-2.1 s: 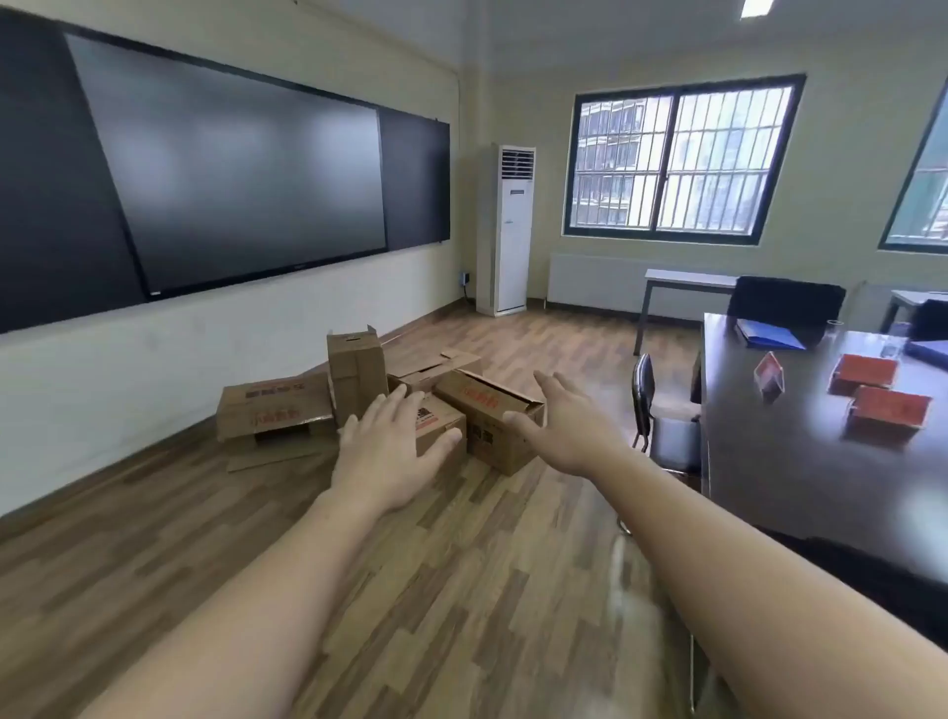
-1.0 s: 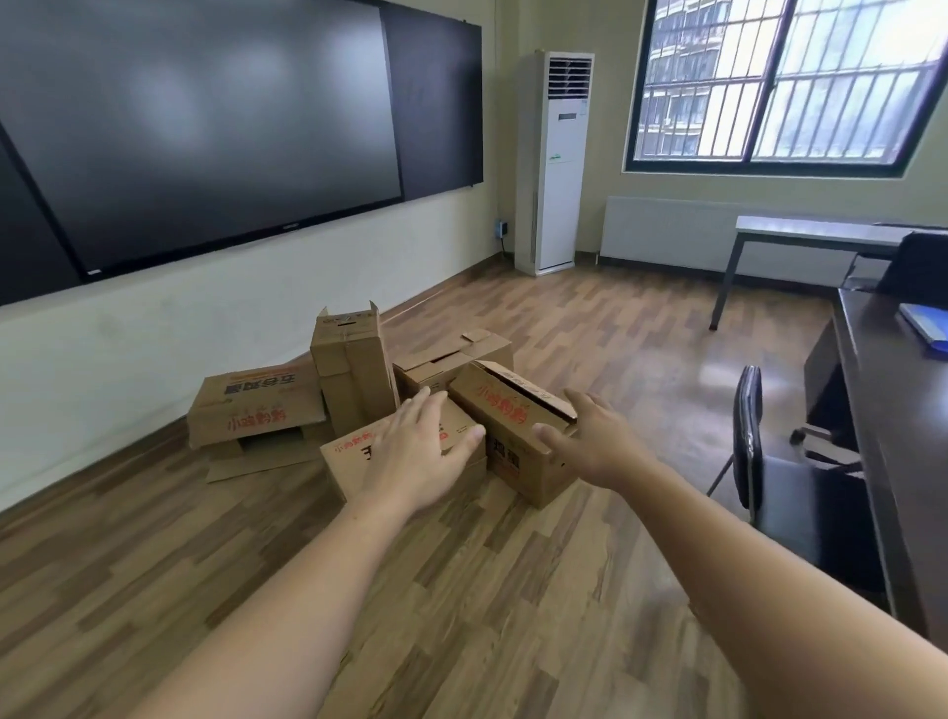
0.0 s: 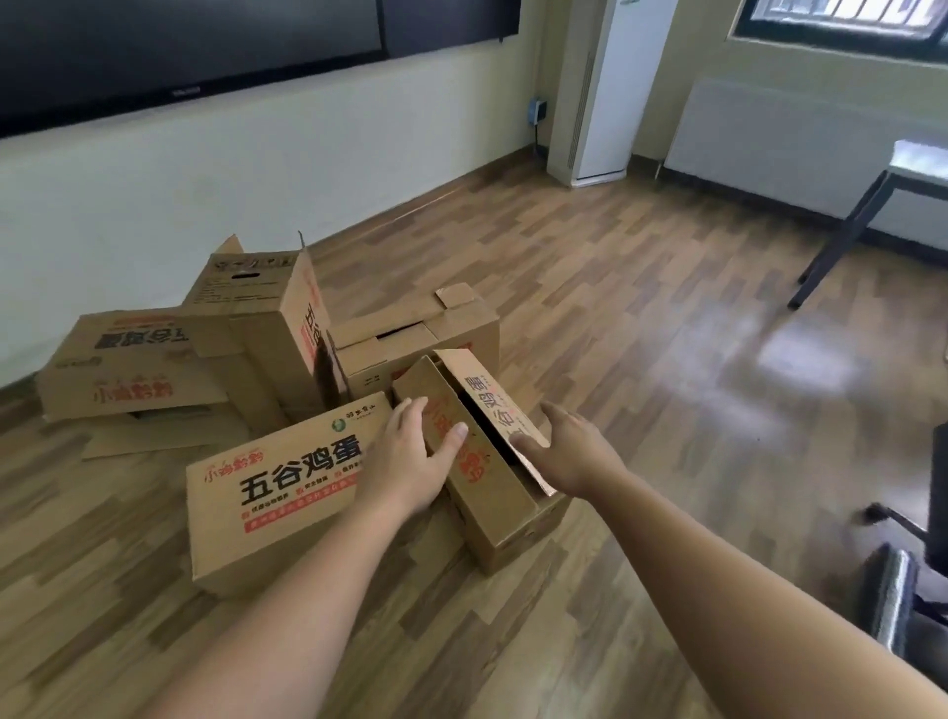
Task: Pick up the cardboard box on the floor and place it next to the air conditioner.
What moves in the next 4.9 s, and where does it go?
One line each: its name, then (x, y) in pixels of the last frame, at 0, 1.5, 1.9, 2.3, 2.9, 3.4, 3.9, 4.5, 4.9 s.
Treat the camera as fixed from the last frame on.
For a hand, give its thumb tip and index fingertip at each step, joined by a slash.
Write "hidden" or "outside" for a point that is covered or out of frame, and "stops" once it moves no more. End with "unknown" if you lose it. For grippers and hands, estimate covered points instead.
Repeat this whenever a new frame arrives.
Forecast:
brown cardboard egg box: (481, 452) (480, 445) (503, 418) (560, 323) (621, 164) (625, 89) (616, 55) (595, 47) (582, 50)
left hand: (461, 420)/(423, 392) (472, 439)/(444, 457) (490, 405)/(461, 423) (548, 290)/(500, 314) (610, 139)/(565, 156) (612, 67)/(576, 81) (604, 42)/(575, 57) (586, 34)/(562, 48) (576, 38)/(555, 54)
right hand: (513, 430)/(543, 395) (497, 433)/(518, 419) (518, 398)/(540, 390) (576, 295)/(599, 296) (645, 141)/(670, 143) (642, 69)/(666, 72) (630, 39)/(648, 44) (605, 34)/(620, 36) (591, 40)/(601, 42)

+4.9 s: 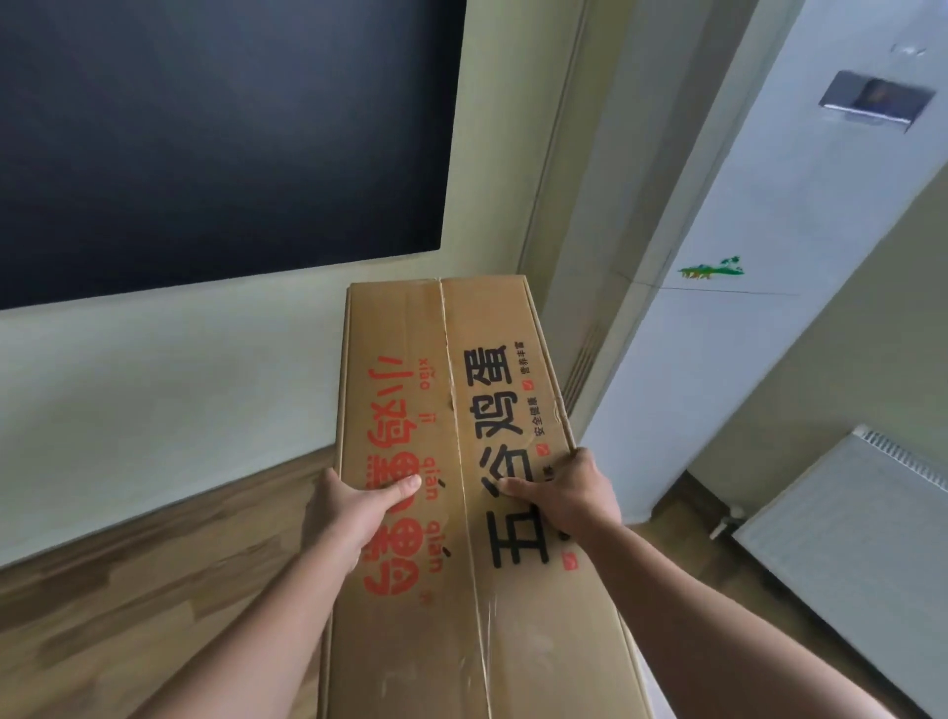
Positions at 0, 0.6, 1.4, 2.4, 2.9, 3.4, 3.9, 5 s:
brown cardboard egg box: (464, 489) (453, 423) (448, 449) (446, 430) (446, 430) hidden hidden hidden
left hand: (424, 469)/(353, 475) (428, 422)/(399, 437) (434, 448)/(409, 463) (430, 419)/(392, 421) (337, 362)/(282, 360) outside unknown
right hand: (495, 481)/(553, 466) (466, 409)/(493, 395) (460, 442)/(477, 431) (438, 404)/(447, 382) (342, 344)/(339, 323) outside unknown

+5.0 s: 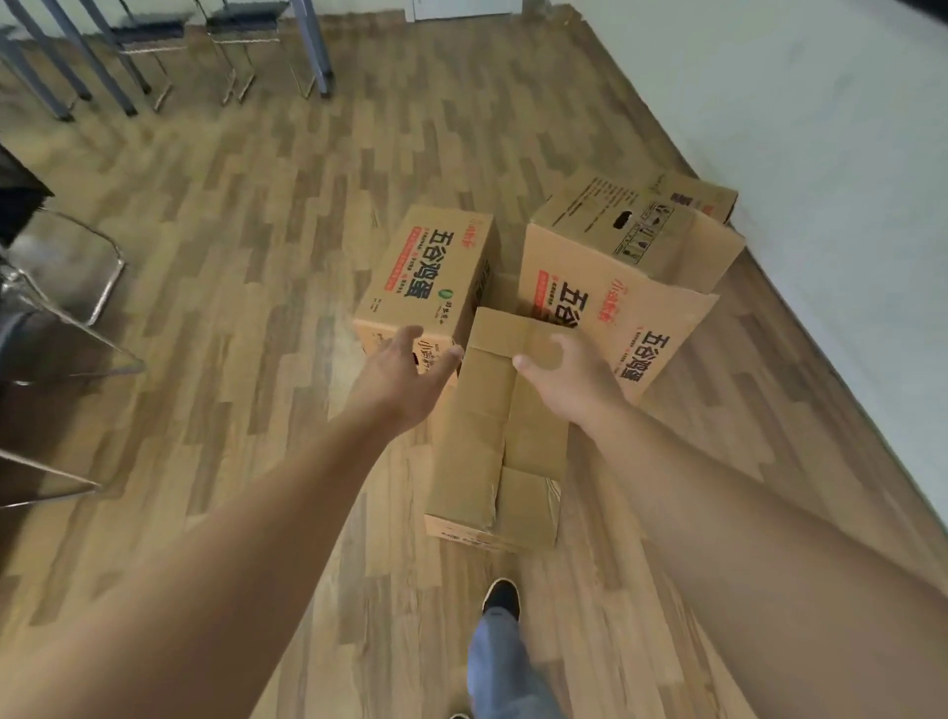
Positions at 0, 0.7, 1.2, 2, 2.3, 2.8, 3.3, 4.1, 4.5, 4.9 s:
brown cardboard egg box: (501, 430) (501, 430) (531, 427) (557, 458) (542, 496) (538, 516) (521, 498) (512, 510) stops
left hand: (456, 343)/(415, 323) (457, 400)/(444, 397) (474, 416)/(473, 414) (481, 455)/(476, 472) (473, 445)/(461, 456) (464, 453)/(459, 476) (487, 457)/(482, 484) (503, 498)/(525, 485) (492, 488)/(493, 450) (487, 490)/(477, 461)
right hand: (516, 348)/(552, 328) (482, 419)/(502, 426) (483, 432)/(519, 435) (581, 448)/(590, 451) (583, 521)/(583, 531) (511, 495)/(546, 501) (542, 495)/(566, 515) (510, 503)/(554, 519) (515, 511)/(553, 523) (518, 520)/(556, 549)

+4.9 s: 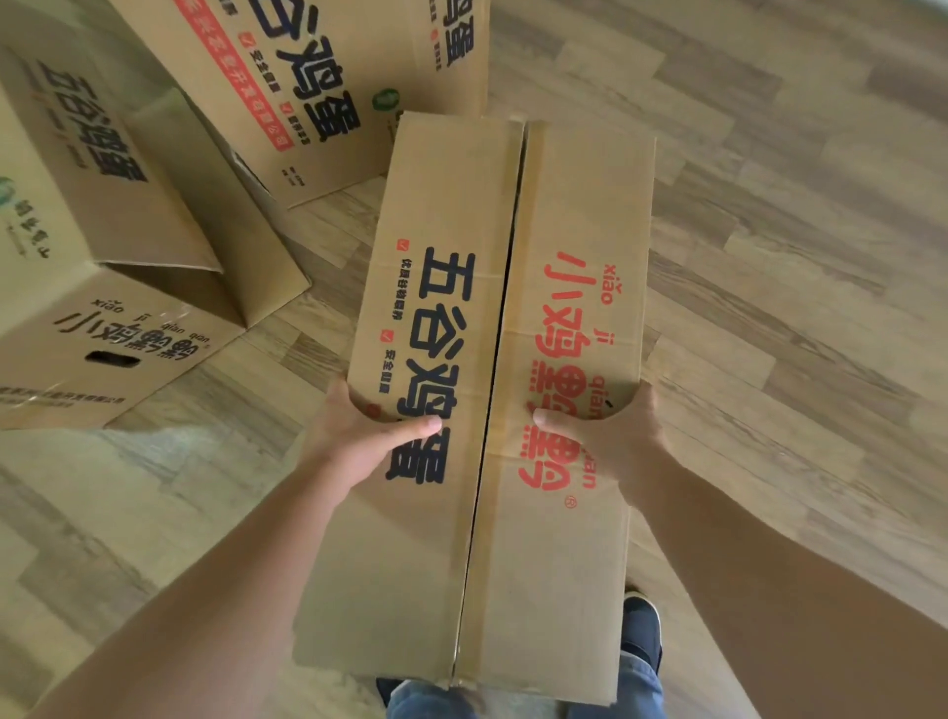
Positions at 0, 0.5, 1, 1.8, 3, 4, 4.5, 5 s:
brown cardboard egg box: (492, 400) (617, 423) hidden hidden outside outside outside hidden
left hand: (442, 432)/(376, 400) (551, 440)/(460, 390) unknown
right hand: (533, 417)/(609, 390) (667, 429)/(751, 406) unknown

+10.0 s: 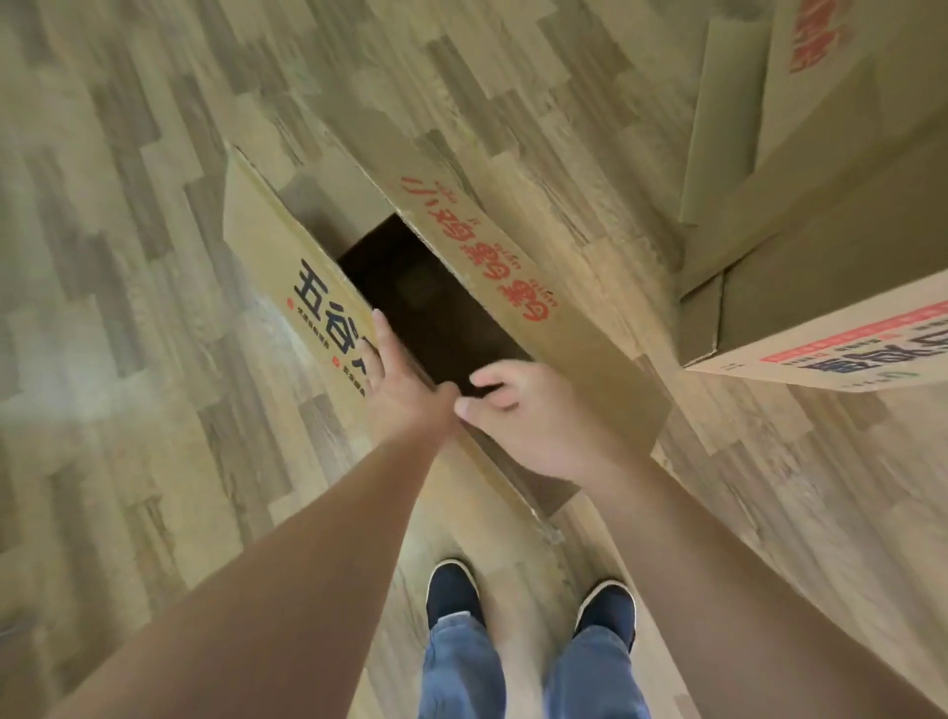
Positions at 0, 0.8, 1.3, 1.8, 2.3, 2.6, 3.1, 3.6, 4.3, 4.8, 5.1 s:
brown cardboard egg box: (437, 326) (455, 339) (504, 349) outside hidden hidden hidden hidden hidden outside outside
left hand: (444, 390)/(377, 308) (435, 379)/(383, 381) (481, 353)/(422, 350) unknown
right hand: (456, 400)/(463, 378) (499, 329)/(543, 295) (581, 315)/(640, 301) unknown

